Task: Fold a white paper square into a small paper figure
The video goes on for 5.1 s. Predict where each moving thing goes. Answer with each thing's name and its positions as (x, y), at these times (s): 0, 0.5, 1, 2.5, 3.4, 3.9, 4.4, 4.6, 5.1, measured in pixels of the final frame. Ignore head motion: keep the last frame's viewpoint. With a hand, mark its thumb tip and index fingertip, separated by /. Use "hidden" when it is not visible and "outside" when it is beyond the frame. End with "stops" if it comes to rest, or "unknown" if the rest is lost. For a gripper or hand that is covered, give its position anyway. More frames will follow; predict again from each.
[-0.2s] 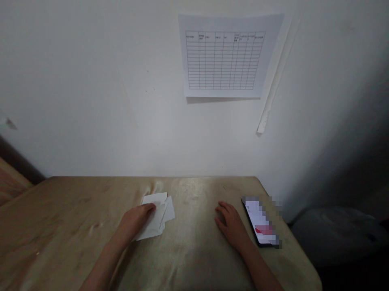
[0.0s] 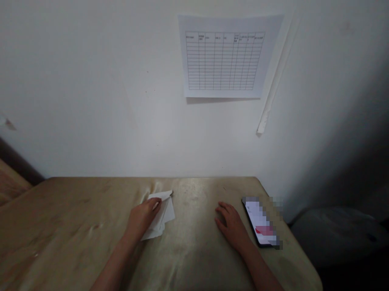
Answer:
white paper square: (159, 198) (209, 206) (209, 209) (212, 208) (222, 203) (221, 203) (216, 206) (215, 208) (216, 210)
white paper square: hidden hidden hidden (212, 222) (206, 214) (187, 208) (154, 208) stops
left hand: (159, 204)/(161, 202) (212, 220)/(211, 222) (201, 226)/(203, 219) (204, 224)/(204, 218) (201, 220)/(201, 202) (178, 201)/(183, 194) (142, 206)/(148, 201) (146, 202)/(152, 193) (211, 216)/(216, 206)
right hand: (219, 219)/(216, 211) (220, 219)/(214, 214) (223, 216)/(217, 214) (222, 217)/(221, 218) (230, 212)/(227, 211) (228, 213)/(226, 212) (226, 216)/(221, 213) (224, 220)/(218, 217) (224, 219)/(218, 212)

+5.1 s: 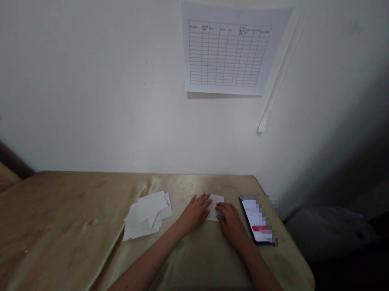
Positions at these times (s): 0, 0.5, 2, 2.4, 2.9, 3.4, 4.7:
left hand: (208, 213)/(213, 203) (209, 214)/(210, 199) (204, 222)/(206, 207) (204, 214)/(205, 209) (202, 209)/(204, 198) (200, 211)/(202, 197) (200, 205)/(202, 201)
right hand: (221, 216)/(215, 209) (217, 210)/(210, 198) (216, 220)/(214, 205) (217, 211)/(215, 210) (218, 206)/(217, 207) stops

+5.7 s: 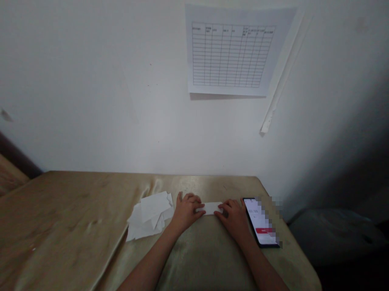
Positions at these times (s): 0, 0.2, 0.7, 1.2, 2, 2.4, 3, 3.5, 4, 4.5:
left hand: (205, 213)/(205, 208) (205, 215)/(206, 207) (205, 215)/(206, 207) (205, 213)/(206, 207) (205, 216)/(204, 206) (199, 216)/(202, 205) (199, 217)/(199, 206) (200, 216)/(199, 204) stops
right hand: (218, 211)/(218, 208) (217, 211)/(218, 210) (217, 210)/(218, 210) (217, 211)/(219, 211) (216, 212)/(218, 206) (222, 212)/(218, 205) (228, 214)/(219, 204) (220, 213)/(220, 205) (214, 213)/(219, 204) (221, 214)/(220, 204)

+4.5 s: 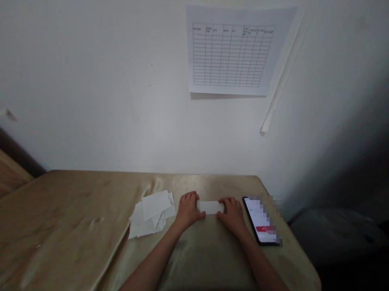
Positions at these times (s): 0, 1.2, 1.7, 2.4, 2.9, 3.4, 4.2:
left hand: (203, 215)/(199, 201) (210, 214)/(204, 205) (204, 215)/(204, 204) (197, 214)/(202, 204) (199, 214)/(202, 201) (199, 214)/(203, 201) (201, 204)/(202, 204)

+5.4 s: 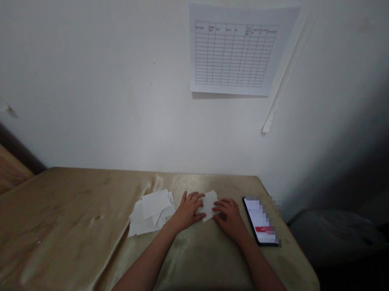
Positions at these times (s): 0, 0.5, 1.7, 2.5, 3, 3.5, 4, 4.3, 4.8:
left hand: (205, 216)/(205, 208) (206, 222)/(207, 204) (203, 212)/(202, 213) (201, 210)/(202, 200) (203, 211)/(204, 208) stops
right hand: (217, 216)/(213, 210) (212, 223)/(211, 208) (218, 209)/(217, 212) (219, 207)/(219, 203) (216, 209)/(215, 207) (215, 210)/(214, 208) (215, 210)/(214, 207) (215, 210)/(213, 208) (217, 209)/(218, 210)

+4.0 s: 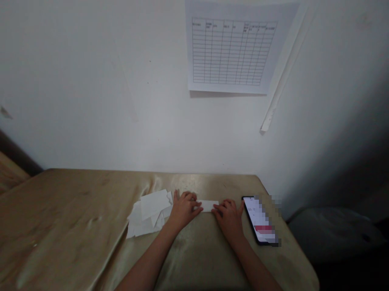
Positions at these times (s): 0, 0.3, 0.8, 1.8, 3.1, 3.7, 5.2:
left hand: (202, 210)/(202, 206) (202, 210)/(202, 206) (202, 209)/(201, 206) (202, 209)/(203, 204) (205, 210)/(202, 203) (206, 211)/(203, 202) (194, 213)/(198, 203)

